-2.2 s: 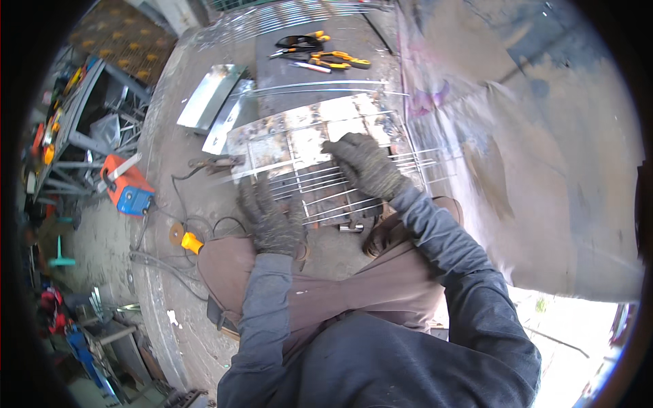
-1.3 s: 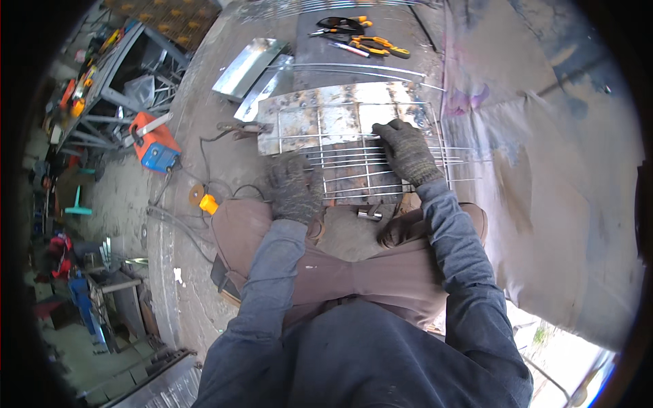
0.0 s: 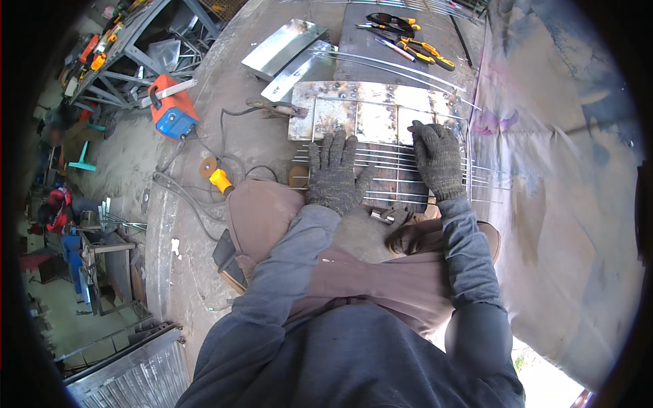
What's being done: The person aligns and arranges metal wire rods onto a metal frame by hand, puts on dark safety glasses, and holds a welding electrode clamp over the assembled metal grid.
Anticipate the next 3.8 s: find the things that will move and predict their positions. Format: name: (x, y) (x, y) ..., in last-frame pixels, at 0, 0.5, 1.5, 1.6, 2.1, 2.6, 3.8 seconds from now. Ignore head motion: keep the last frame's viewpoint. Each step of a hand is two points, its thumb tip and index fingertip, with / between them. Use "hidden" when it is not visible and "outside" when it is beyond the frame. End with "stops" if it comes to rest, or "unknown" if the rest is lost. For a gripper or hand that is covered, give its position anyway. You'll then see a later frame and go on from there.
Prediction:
thin metal wire rod: (404, 74) (400, 75) (362, 135) (362, 133) (367, 125) (382, 144) (386, 146)
left hand: (370, 170)/(350, 138) (371, 177)/(354, 147) (360, 181)/(354, 159) (356, 179)/(352, 158) (357, 177)/(353, 160) (367, 162)/(352, 130) (369, 158)/(339, 128)
right hand: (418, 139)/(414, 126) (421, 92)/(420, 83) (380, 155)/(376, 129) (381, 153)/(377, 128) (393, 138)/(386, 123) (414, 149)/(406, 130) (416, 137)/(419, 132)

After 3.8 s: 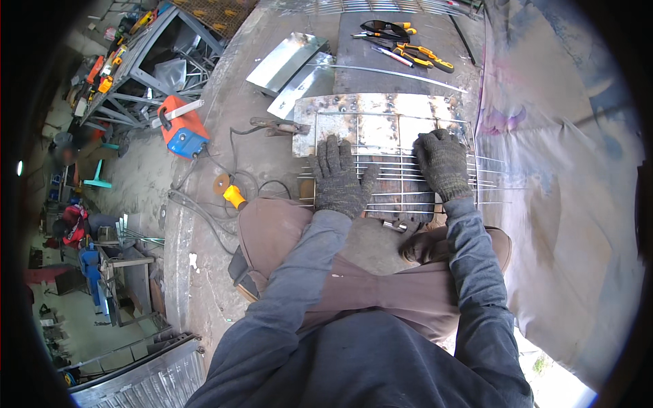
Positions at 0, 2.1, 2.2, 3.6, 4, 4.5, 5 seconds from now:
thin metal wire rod: (391, 72) (391, 72) (391, 72) (413, 165) (406, 166) (401, 165) hidden
left hand: (375, 169)/(344, 141) (385, 195)/(385, 184) (385, 194)/(385, 183) (400, 165)/(390, 133) (397, 166)/(381, 134) (392, 164)/(373, 135) (402, 168)/(391, 138)
right hand: (421, 145)/(424, 140) (406, 69)/(403, 66) (406, 69)/(402, 65) (441, 152)/(428, 132) (436, 150)/(424, 127) (422, 139)/(419, 127) (435, 107)/(436, 100)

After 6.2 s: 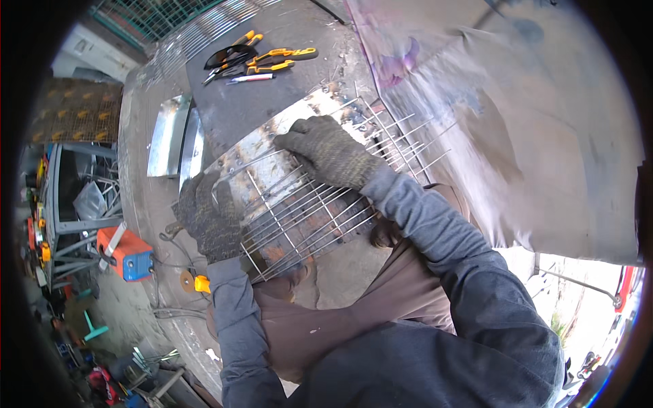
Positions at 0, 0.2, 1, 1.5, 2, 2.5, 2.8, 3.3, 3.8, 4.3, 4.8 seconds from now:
thin metal wire rod: (283, 150) (297, 139) (287, 150) (282, 161) (281, 161) (276, 162) (271, 159) (276, 163) hidden hidden hidden
left hand: (222, 186)/(213, 174) (230, 184)/(229, 173) (280, 183)/(269, 167) (310, 189)/(277, 161) (308, 186)/(275, 164) (306, 187)/(271, 163) (300, 188)/(267, 165) (261, 191)/(247, 171) (250, 271)/(242, 262) (248, 256)/(244, 248) (245, 253)/(239, 247)
right hand: (295, 159)/(280, 145) (303, 146)/(290, 133) (338, 125)/(334, 119) (342, 119)/(340, 112) (333, 127)/(332, 121) (330, 132)/(328, 125) (328, 128)/(324, 117) (332, 137)/(329, 127) (388, 197)/(384, 187) (403, 189)/(405, 178) (419, 151)/(422, 141)

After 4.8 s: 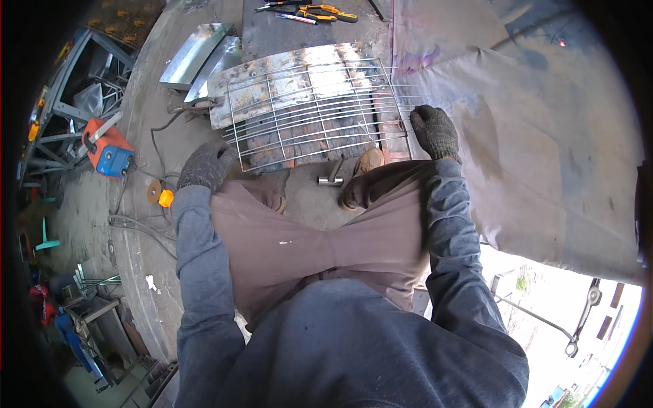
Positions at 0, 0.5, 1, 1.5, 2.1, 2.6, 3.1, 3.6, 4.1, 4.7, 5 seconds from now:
metal wire grid frame: (311, 110) (311, 110) (312, 111) (312, 110) (310, 99) (305, 80) (305, 81) (304, 85) stops
left hand: (231, 153)/(226, 150) (244, 144)/(233, 147) (242, 144)/(232, 146) (236, 141)/(226, 142) (235, 132)/(224, 135) (233, 111)/(223, 112) (235, 115)/(226, 118) (236, 122)/(226, 128) (234, 122)/(225, 129) (233, 124)/(226, 127) (212, 124)/(205, 128)
right hand: (413, 114)/(418, 111) (401, 112)/(410, 113) (403, 113)/(410, 113) (403, 113)/(412, 114) (404, 106)/(412, 107) (393, 84)/(403, 86) (390, 81)/(400, 81) (387, 83)/(397, 83) (388, 84)/(397, 85) (388, 87)/(397, 90) (401, 80)/(409, 83)

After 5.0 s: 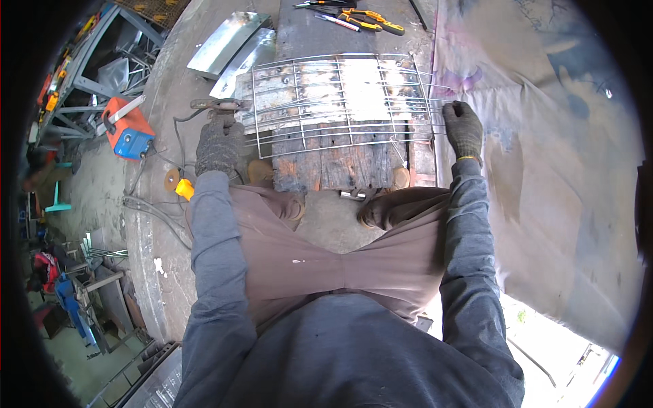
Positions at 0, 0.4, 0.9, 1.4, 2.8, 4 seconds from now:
left hand: (241, 124)/(234, 126) (242, 139)/(235, 139) (244, 138)/(236, 136) (244, 138)/(238, 136) (254, 142)/(248, 132) (253, 141)/(247, 131)
right hand: (446, 106)/(452, 109) (469, 114)/(481, 112) (468, 123)/(482, 129) (462, 125)/(474, 129) (470, 124)/(469, 128) (470, 123)/(466, 127)

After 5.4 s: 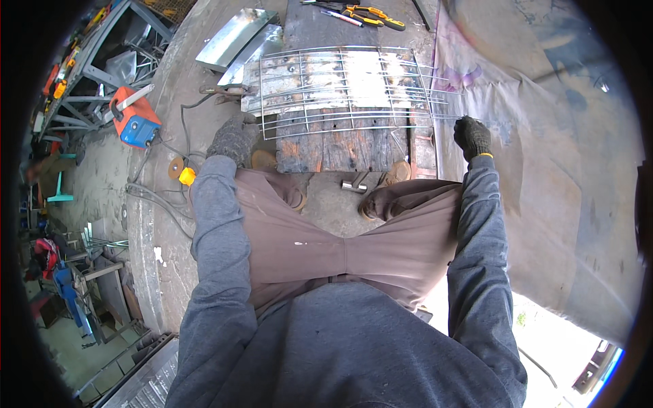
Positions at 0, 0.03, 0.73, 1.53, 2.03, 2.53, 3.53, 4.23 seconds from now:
black welding electrode holder: hidden hidden hidden (199, 275) (211, 264) (158, 256) (431, 193) (428, 172)
left hand: (254, 129)/(251, 122) (254, 128)/(251, 122) (260, 124)/(252, 120) (197, 249)/(194, 248) (205, 249)/(221, 243) (162, 254)/(166, 244) (404, 240)/(395, 206) (361, 135)/(358, 119)
right hand: (465, 116)/(460, 119) (465, 116)/(460, 119) (462, 124)/(466, 114) (503, 123)/(503, 132) (501, 127)/(503, 134) (496, 132)/(494, 133) (418, 207)/(418, 179) (413, 181)/(405, 184)

